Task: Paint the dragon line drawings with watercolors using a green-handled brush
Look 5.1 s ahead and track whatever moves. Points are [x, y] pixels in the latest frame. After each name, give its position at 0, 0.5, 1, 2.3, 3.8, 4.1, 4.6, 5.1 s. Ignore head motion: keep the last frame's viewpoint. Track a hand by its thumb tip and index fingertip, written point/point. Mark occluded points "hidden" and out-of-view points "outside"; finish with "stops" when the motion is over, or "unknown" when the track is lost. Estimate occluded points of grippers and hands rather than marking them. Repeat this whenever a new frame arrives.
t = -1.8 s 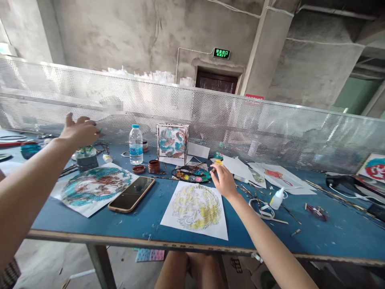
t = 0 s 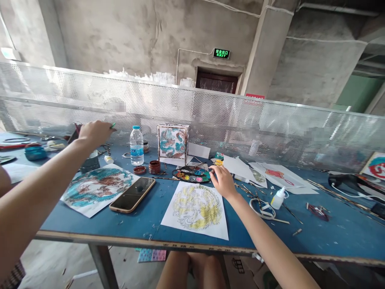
green-handled paintbrush: [111, 128] [213, 171] [225, 167] [220, 170] [217, 159] stops
left hand: [122, 130]/[114, 131] [214, 172]/[213, 175] [180, 176]/[180, 174] [177, 193]/[180, 183] stops
right hand: [211, 172]/[208, 169] [208, 175]/[208, 171] [223, 166]/[219, 168] [218, 169]/[216, 173] [215, 156]/[214, 158] [212, 160]/[211, 163] stops

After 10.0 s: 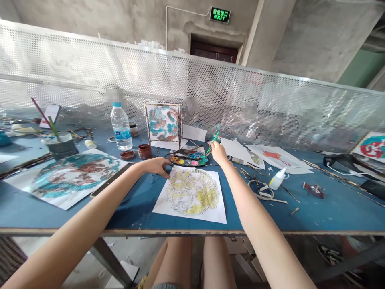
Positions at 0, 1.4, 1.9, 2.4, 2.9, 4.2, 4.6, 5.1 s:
green-handled paintbrush: [212, 144] [212, 149] [209, 155] [209, 155] [213, 156] [205, 160] stops
right hand: [211, 143]/[209, 147] [211, 146]/[209, 151] [207, 154]/[205, 158] [206, 156]/[205, 160] [210, 154]/[210, 159] [202, 160]/[202, 164] stops

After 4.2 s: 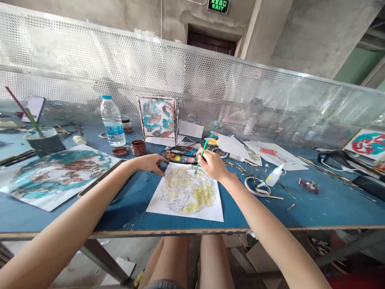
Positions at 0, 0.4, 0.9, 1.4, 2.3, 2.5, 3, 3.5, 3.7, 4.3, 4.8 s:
right hand: [198, 157]/[198, 161] [199, 155]/[199, 160] [198, 157]/[198, 162] [200, 156]/[200, 161] [199, 156]/[200, 163] [199, 157]/[201, 165] [199, 158]/[202, 166] [198, 160]/[202, 168] [198, 160]/[201, 168] [200, 159]/[203, 167] [201, 157]/[203, 164]

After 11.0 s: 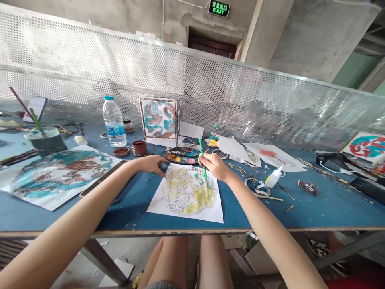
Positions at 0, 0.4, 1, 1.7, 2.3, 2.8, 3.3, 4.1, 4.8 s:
green-handled paintbrush: [204, 164] [201, 166] [202, 165] [205, 166] [199, 171] [201, 167] [201, 171] [203, 157] [195, 161]
right hand: [199, 157]/[203, 168] [196, 160]/[203, 171] [196, 161]/[203, 171] [196, 162]/[204, 171] [193, 165]/[199, 174] [194, 164]/[200, 173] [191, 168]/[199, 177] [200, 152]/[200, 161] [190, 162]/[190, 166]

